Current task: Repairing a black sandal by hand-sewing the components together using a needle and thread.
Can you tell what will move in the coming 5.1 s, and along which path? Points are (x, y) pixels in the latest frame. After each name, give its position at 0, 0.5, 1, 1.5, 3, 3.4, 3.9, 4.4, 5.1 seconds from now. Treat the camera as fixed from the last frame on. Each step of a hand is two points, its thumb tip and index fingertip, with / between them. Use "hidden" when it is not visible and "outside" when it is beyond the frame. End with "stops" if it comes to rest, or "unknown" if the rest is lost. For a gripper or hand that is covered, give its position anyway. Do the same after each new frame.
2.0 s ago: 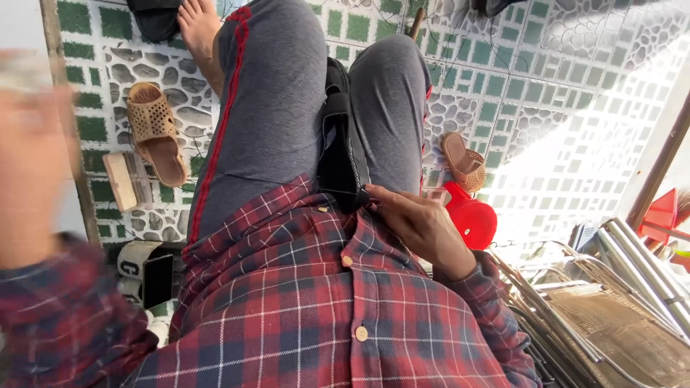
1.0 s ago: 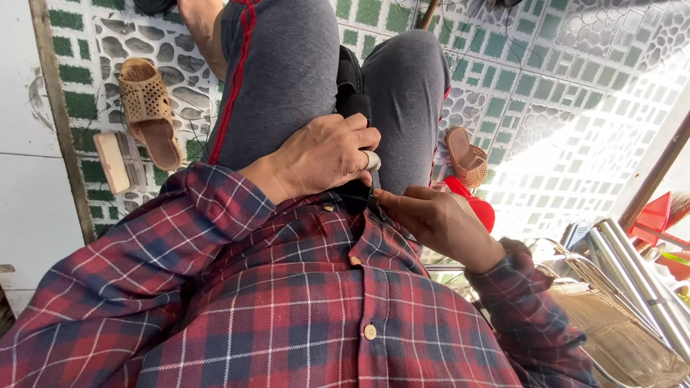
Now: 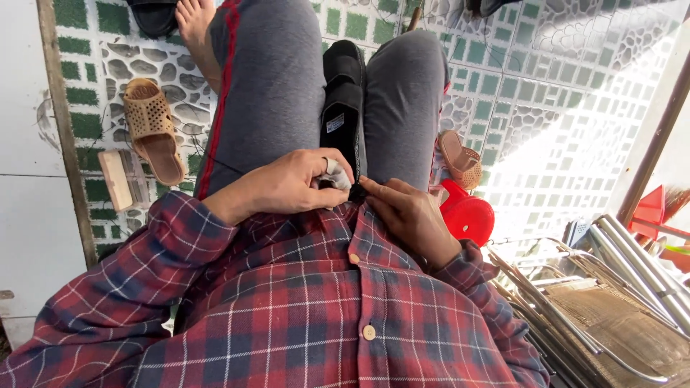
black sandal with stitched sole: (344, 121) (343, 123) (344, 120) (352, 120) (359, 124) stops
wooden-handled sewing awl: (364, 193) (362, 189) (386, 199) (410, 202) (377, 202) (373, 202) (374, 204) (575, 176) (380, 206)
black thread: (226, 166) (237, 171) (240, 173) (256, 165) (259, 167) (260, 167) (257, 164) (256, 163) (263, 163)
left hand: (341, 205)/(334, 206) (347, 183)/(348, 175) (353, 188)/(355, 171) (350, 203)/(342, 196) (348, 199)/(346, 202) (349, 196)/(346, 201) (345, 184)/(343, 195) (340, 181)/(321, 192) (358, 184)/(343, 199)
right hand: (371, 201)/(361, 182) (375, 209)/(365, 188) (414, 216)/(396, 198) (381, 208)/(385, 194) (388, 216)/(379, 200) (381, 211)/(376, 201) (380, 216)/(370, 203) (594, 159)/(592, 135) (371, 216)/(363, 208)

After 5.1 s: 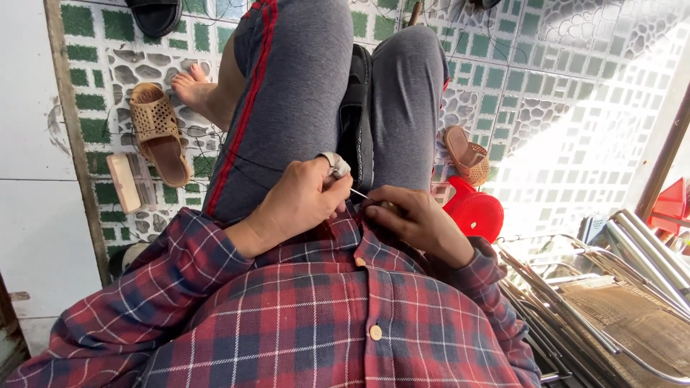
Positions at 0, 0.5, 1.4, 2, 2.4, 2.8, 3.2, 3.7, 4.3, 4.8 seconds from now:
black sandal with stitched sole: (357, 121) (353, 120) (355, 119) (353, 157) (349, 159) (358, 117) (369, 108) (361, 83) (371, 74) (375, 86)
wooden-handled sewing awl: (379, 203) (395, 194) (393, 189) (393, 186) (385, 187) (379, 181) (395, 188) (389, 155) (426, 180) hidden
black thread: (259, 165) (255, 166) (254, 166) (366, 164) (352, 165) (353, 165) (358, 171) (276, 176) (316, 169) (352, 163)
left hand: (355, 181)/(341, 198) (342, 175)/(342, 185) (340, 180)/(343, 173) (348, 113)/(352, 126) (362, 73)/(365, 87) (336, 96)/(345, 119) (345, 155)/(344, 155) (218, 195)/(193, 199) (362, 190)/(370, 178) (224, 85)/(210, 46)
right hand: (370, 213)/(363, 205) (401, 213)/(394, 196) (512, 171)/(515, 139) (367, 198)/(366, 193) (359, 195)/(364, 189) (347, 187)/(366, 143) (366, 189)/(386, 156) (365, 162)/(383, 126) (400, 193)/(400, 189) (405, 193)/(399, 161)

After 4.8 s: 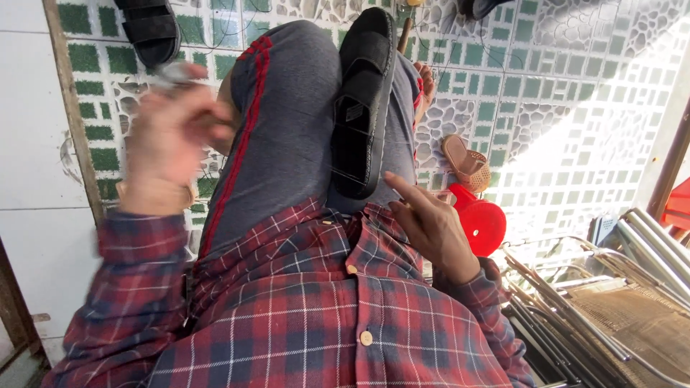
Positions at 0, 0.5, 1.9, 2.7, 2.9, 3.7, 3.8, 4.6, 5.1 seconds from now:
wooden-handled sewing awl: hidden hidden hidden hidden hidden (408, 215) (409, 205) (405, 193) (394, 212)
black thread: (345, 176) (268, 148) (266, 151) (263, 156) (262, 166) (266, 161) (266, 160) (270, 168) (263, 167)
left hand: (220, 109)/(206, 74) (367, 203)/(364, 138) (362, 196)/(361, 137) (353, 187)/(354, 187) (347, 183)/(337, 190) (349, 187)/(341, 194) (347, 188)/(339, 194) (360, 189)/(354, 187) (359, 191)/(350, 200)
right hand: (396, 204)/(389, 174) (388, 202)/(374, 177) (384, 197)/(368, 177) (382, 197)/(367, 181) (382, 203)/(364, 184) (383, 218)/(389, 202) (380, 207)/(385, 198) (388, 189)/(389, 184) (366, 218)/(367, 206)

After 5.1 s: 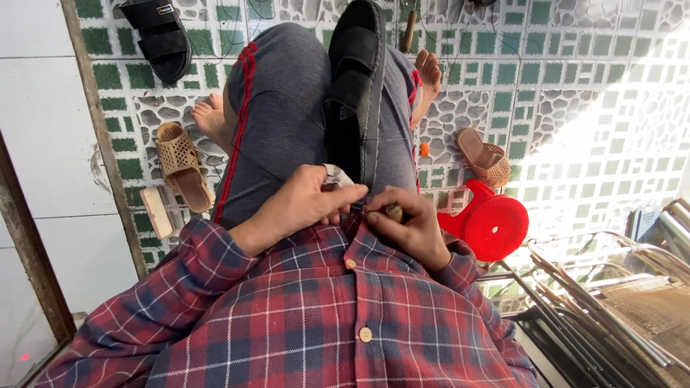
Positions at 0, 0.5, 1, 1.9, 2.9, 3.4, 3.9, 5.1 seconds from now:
black sandal with stitched sole: (354, 97) (351, 101) (351, 100) (360, 83) (376, 94) (357, 96) (354, 109) (362, 93)
wooden-handled sewing awl: (394, 211) (371, 203) (681, 173) (402, 196) (388, 194) (428, 192) (378, 200) hidden
black thread: (264, 172) (263, 171) (392, 145) (368, 178) (376, 161) (392, 141) hidden (258, 169)
left hand: (357, 191)/(349, 201) (345, 182)/(344, 193) (344, 187)/(349, 172) (377, 150)/(374, 155) (378, 125)/(371, 134) (351, 197)/(366, 165) unknown
right hand: (366, 218)/(367, 207) (374, 218)/(368, 201) outside (373, 197)/(377, 192) (362, 201)/(365, 198) (403, 198)/(400, 177) (381, 210)/(367, 183) (384, 198)/(364, 180)

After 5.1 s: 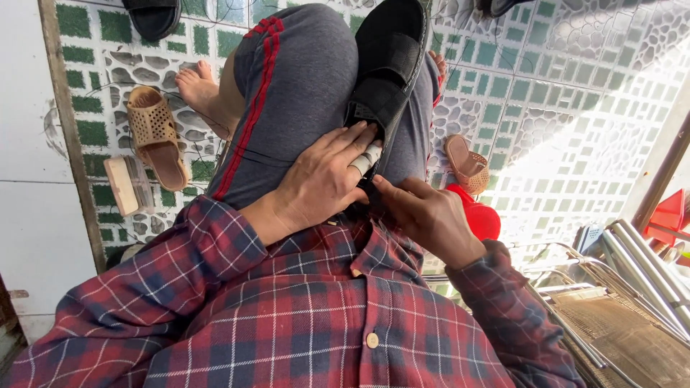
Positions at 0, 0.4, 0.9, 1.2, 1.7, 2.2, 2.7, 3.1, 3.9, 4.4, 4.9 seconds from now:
black sandal with stitched sole: (384, 92) (381, 106) (378, 107) (376, 105) (385, 104) (376, 104) (378, 106) (376, 107) (371, 115) (378, 84) (377, 109)
wooden-handled sewing awl: hidden (372, 190) (366, 189) (384, 199) (414, 215) (405, 222) (378, 211) (577, 169) (398, 210) (403, 206) (435, 215)
black thread: (264, 157) (262, 163) (258, 169) (260, 167) (277, 160) (274, 163) (271, 162) (257, 174) (365, 204) (373, 182) (393, 221)
left hand: (363, 201)/(370, 150) (351, 197)/(332, 197) (349, 183)/(343, 190) (359, 204)/(352, 196) (367, 188)/(360, 191) (368, 205)/(357, 211) (368, 191)/(355, 205) (357, 186)/(358, 181) (349, 214)/(350, 212) (424, 130)/(417, 139) (380, 223)/(389, 218)
right hand: (393, 201)/(375, 181) (390, 206)/(376, 187) (388, 209)/(372, 191) (392, 213)/(373, 190) (403, 235)/(405, 208) (374, 222)/(380, 217) (382, 225)/(380, 209) (580, 159)/(579, 136) (371, 215)/(373, 210) (373, 216)/(377, 212) (409, 218)/(406, 211)

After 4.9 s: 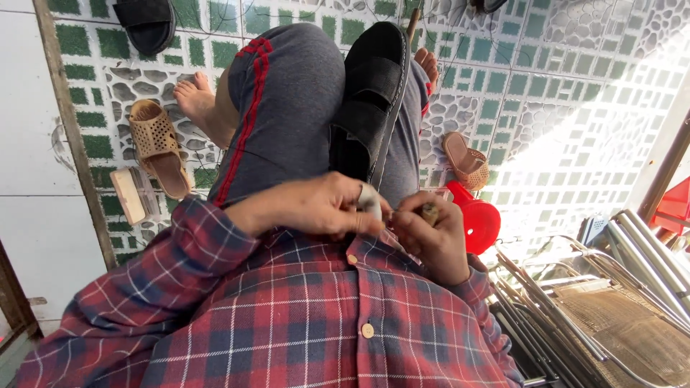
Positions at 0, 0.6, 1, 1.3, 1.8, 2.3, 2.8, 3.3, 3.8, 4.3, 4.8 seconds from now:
wooden-handled sewing awl: (428, 213) (376, 211) (377, 210) hidden hidden hidden (359, 203) (361, 198) (400, 219) (409, 216) (378, 211)
black thread: (388, 220) (340, 190) (264, 154) (264, 154) (264, 154) (274, 150) (258, 157) (263, 162) (262, 156) (268, 165) (266, 159)
left hand: (373, 222)/(382, 217) (282, 146)/(272, 114) (369, 212)/(362, 152) (364, 212)/(364, 157) (361, 210)/(365, 153) (350, 211)/(332, 198) (343, 223)/(321, 217) (345, 209)/(337, 203) (354, 197)/(345, 192) (361, 216)/(347, 215) (360, 194)/(347, 205)
right hand: (402, 217)/(400, 210) (385, 220)/(375, 191) (384, 215)/(374, 189) (396, 211)/(375, 188) (378, 205)/(364, 186) (377, 220)/(362, 200) (379, 219)/(362, 203) (383, 214)/(365, 201) (422, 236)/(405, 216) (376, 218)/(381, 207) (379, 222)/(379, 205)

